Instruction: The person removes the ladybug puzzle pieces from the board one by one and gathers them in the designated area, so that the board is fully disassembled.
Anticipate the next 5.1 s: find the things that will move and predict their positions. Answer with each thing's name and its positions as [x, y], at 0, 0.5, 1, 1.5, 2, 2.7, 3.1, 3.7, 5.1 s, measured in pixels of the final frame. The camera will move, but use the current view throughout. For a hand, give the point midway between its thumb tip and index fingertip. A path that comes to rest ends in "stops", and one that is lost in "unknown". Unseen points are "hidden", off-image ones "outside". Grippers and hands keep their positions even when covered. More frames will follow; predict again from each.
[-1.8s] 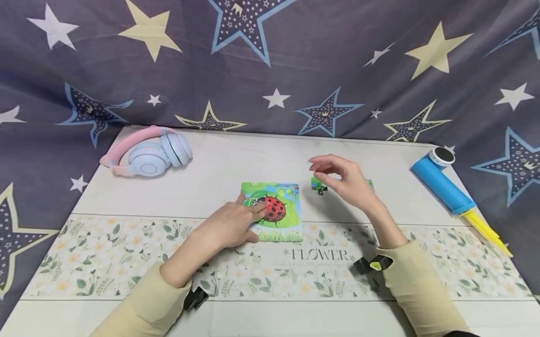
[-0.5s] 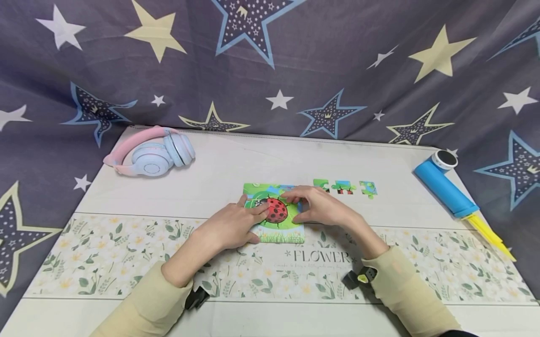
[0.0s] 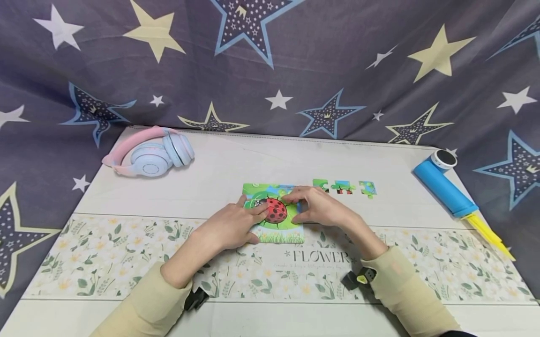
red and green edge puzzle piece: [289, 213] [289, 212] [289, 212] [288, 212] [288, 212] [289, 212] [293, 208] [320, 206] [369, 210]
right hand: [280, 210] [280, 211] [280, 210] [279, 212] [280, 212] [280, 210] [288, 206] [314, 203] [363, 209]

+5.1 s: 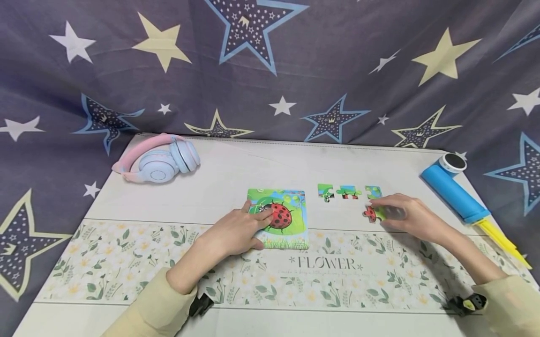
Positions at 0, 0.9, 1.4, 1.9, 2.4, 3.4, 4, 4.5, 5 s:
right hand: [368, 214] [374, 213] [361, 190] [338, 172] [311, 168] [276, 197] [271, 209] [272, 213] [272, 214]

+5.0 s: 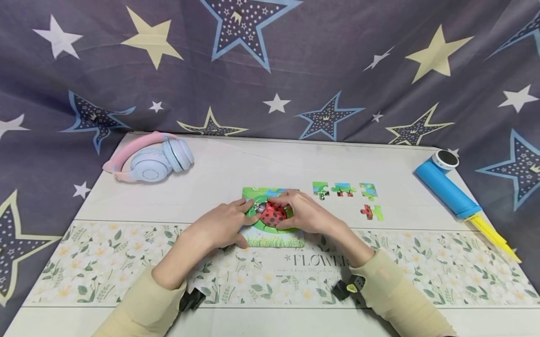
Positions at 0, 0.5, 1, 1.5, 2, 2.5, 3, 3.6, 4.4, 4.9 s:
right hand: [266, 212] [266, 213] [266, 212] [266, 212] [268, 210] [267, 209] [266, 211] [267, 210] [268, 209] [274, 204]

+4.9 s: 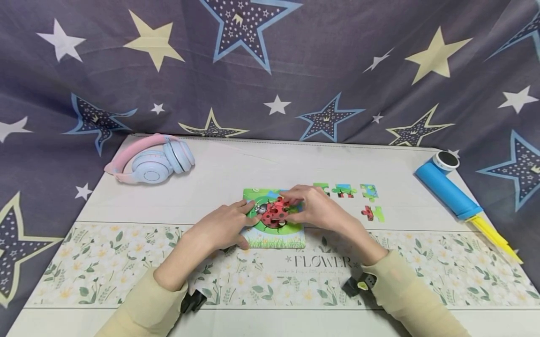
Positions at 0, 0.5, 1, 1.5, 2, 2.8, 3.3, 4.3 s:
red spotted puzzle piece: [279, 209] [292, 205] [308, 205] [322, 206] [338, 207] [348, 209] stops
right hand: [276, 205] [288, 203] [305, 205] [321, 206] [335, 207] [346, 209] [346, 209] [320, 189]

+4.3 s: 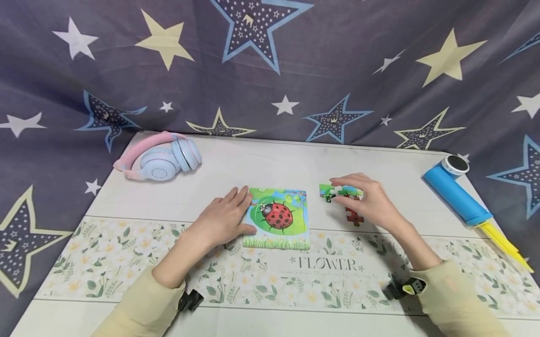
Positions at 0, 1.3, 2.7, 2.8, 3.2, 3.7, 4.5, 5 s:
right hand: [327, 191] [257, 205] [257, 218] [256, 219] [257, 216] stops

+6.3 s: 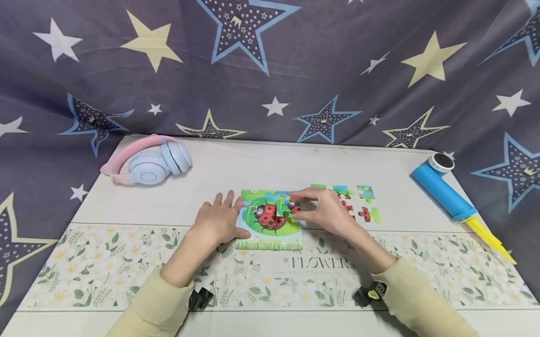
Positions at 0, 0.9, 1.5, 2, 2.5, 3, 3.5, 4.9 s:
green ladybug-face puzzle piece: [287, 207] [317, 211] [320, 212] [322, 212] stops
right hand: [285, 206] [314, 210] [318, 210] [318, 211] [304, 212] [283, 226] [280, 232] [279, 233]

